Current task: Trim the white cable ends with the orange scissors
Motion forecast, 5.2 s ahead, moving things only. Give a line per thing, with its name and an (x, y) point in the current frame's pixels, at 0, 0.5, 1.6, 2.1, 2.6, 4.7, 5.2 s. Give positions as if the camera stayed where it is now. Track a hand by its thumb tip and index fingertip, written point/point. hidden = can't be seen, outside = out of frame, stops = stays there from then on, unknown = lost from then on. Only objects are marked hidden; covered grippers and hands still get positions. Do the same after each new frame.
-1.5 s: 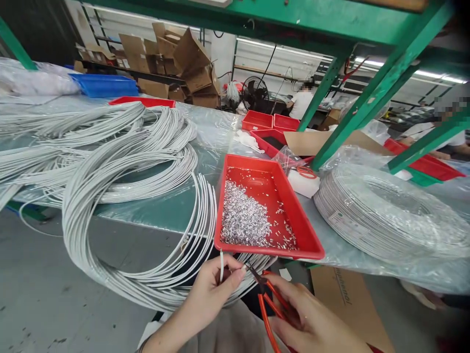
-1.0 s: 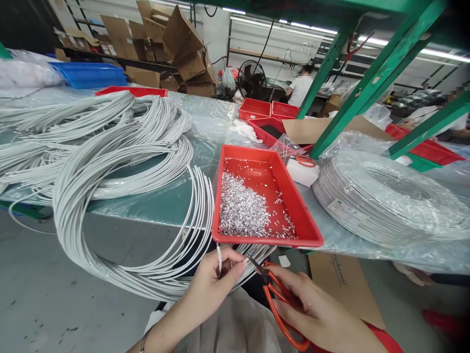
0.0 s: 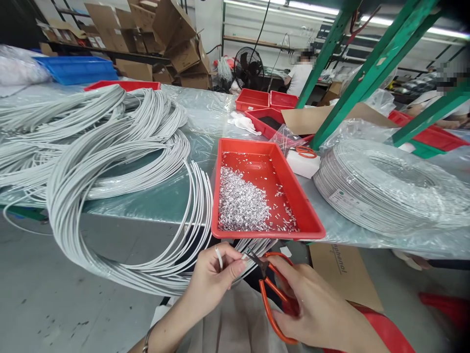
orange scissors: (272, 285) (287, 284) (281, 275) (275, 273) (299, 212) hidden hidden
white cable: (220, 260) (226, 258) (239, 264) (239, 260) (241, 257) hidden hidden
left hand: (250, 259)/(241, 269) (246, 258)/(242, 270) (254, 265)/(249, 276) (252, 262)/(247, 268) (251, 256)/(262, 262) unknown
right hand: (280, 305)/(263, 278) (284, 292)/(275, 250) (253, 268)/(259, 273) (255, 268)/(257, 274) (294, 221)/(294, 202) unknown

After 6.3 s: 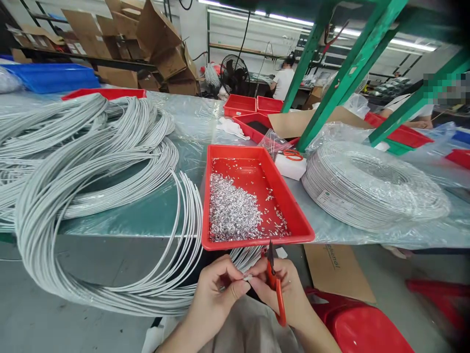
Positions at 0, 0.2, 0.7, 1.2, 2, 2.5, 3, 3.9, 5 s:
orange scissors: (275, 282) (276, 287) (277, 290) (286, 211) hidden hidden hidden (263, 267) (267, 256)
bunch of white cables: (187, 216) (187, 216) (187, 216) (187, 216) (191, 243) (204, 221) (206, 245) (204, 247) (210, 260)
left hand: (252, 279)/(240, 292) (248, 278)/(240, 288) (249, 277)/(242, 287) (215, 281)/(221, 275) (198, 250)/(202, 259) (217, 223)/(225, 223) (229, 242)/(225, 249) (234, 253)/(234, 259) (240, 257)/(234, 270)
right hand: (244, 286)/(244, 286) (244, 290)/(247, 291) (246, 281)/(245, 290) (284, 214)/(282, 216) unknown

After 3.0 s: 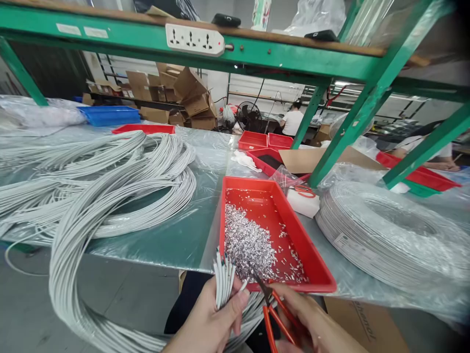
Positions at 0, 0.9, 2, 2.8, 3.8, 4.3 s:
orange scissors: hidden (280, 321) (285, 307) (288, 313) (289, 305) (297, 265)
bunch of white cables: (223, 284) (220, 287) (225, 303) (225, 303) (232, 307) (234, 306)
left hand: (246, 284)/(239, 292) (250, 299)/(249, 305) (256, 305)/(249, 320) (256, 303)/(248, 315) (265, 325)/(259, 328) (249, 322)/(249, 329)

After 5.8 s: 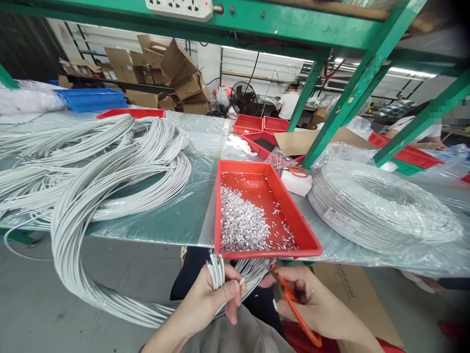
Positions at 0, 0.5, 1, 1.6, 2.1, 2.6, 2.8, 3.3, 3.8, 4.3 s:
orange scissors: (292, 301) (273, 272) (269, 258) (273, 275) (273, 270) (269, 281) (270, 274) (285, 243) (279, 299) (282, 302)
bunch of white cables: (217, 273) (226, 273) (225, 264) (223, 264) (224, 264) (227, 267) (225, 269) (229, 266) (219, 275) (222, 277)
left hand: (244, 282)/(243, 292) (255, 279)/(244, 289) (252, 267)/(244, 272) (251, 269)/(241, 277) (248, 268)/(244, 283) (251, 272)/(247, 283) (252, 273)/(245, 280) (240, 269)/(243, 274) (243, 273)/(242, 275) (244, 281)/(242, 287)
right hand: (270, 303)/(260, 287) (253, 265)/(254, 279) (252, 250)/(249, 274) (246, 268)/(250, 281) (246, 266)/(243, 272) (250, 274)/(250, 279) (270, 270)/(255, 273) (273, 247)/(271, 224) (282, 310)/(262, 277) (285, 308)/(266, 293)

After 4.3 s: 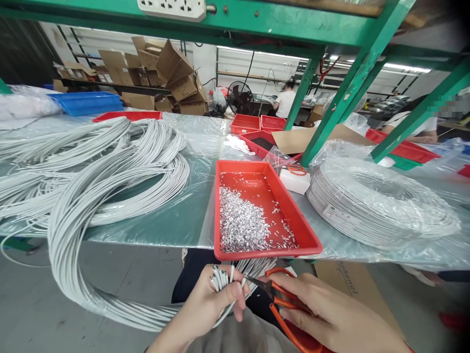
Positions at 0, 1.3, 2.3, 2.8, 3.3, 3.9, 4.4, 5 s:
orange scissors: (283, 302) (283, 284) (283, 289) hidden hidden (293, 270) (275, 303) (280, 308)
bunch of white cables: (222, 279) (232, 278) (232, 275) hidden hidden (228, 276) (225, 281) (226, 282)
left hand: (244, 282)/(243, 288) (255, 277)/(252, 288) (253, 283)/(252, 292) unknown
right hand: (286, 308)/(267, 294) (253, 278)/(250, 283) (256, 290)/(251, 291) unknown

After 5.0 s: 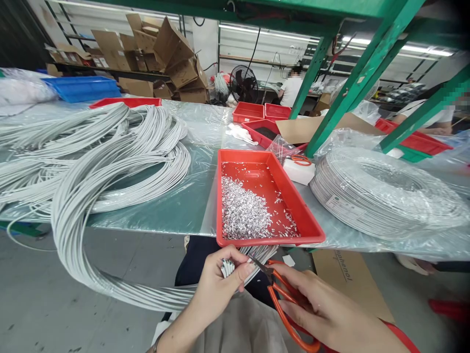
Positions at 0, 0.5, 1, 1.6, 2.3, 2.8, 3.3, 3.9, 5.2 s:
orange scissors: (281, 292) (283, 291) (281, 290) (279, 289) (308, 270) (275, 289) (288, 269) (289, 272) (275, 293)
bunch of white cables: (228, 268) (225, 264) (224, 265) (222, 262) (221, 270) (223, 265) (232, 270) (235, 275) (220, 264)
left hand: (257, 263)/(246, 273) (251, 263)/(248, 275) (251, 261)/(250, 273) (251, 257)/(251, 267) (250, 261)/(252, 270) (254, 258)/(254, 269) (257, 266)/(258, 274) (265, 275)/(266, 288) (248, 265)/(246, 269)
right hand: (286, 298)/(265, 269) (289, 296)/(268, 271) (296, 316)/(271, 285) (291, 322)/(269, 265) (289, 280)/(282, 239) (280, 310)/(262, 266) (258, 266)/(259, 269) (268, 254)/(272, 267) (279, 302)/(261, 272)

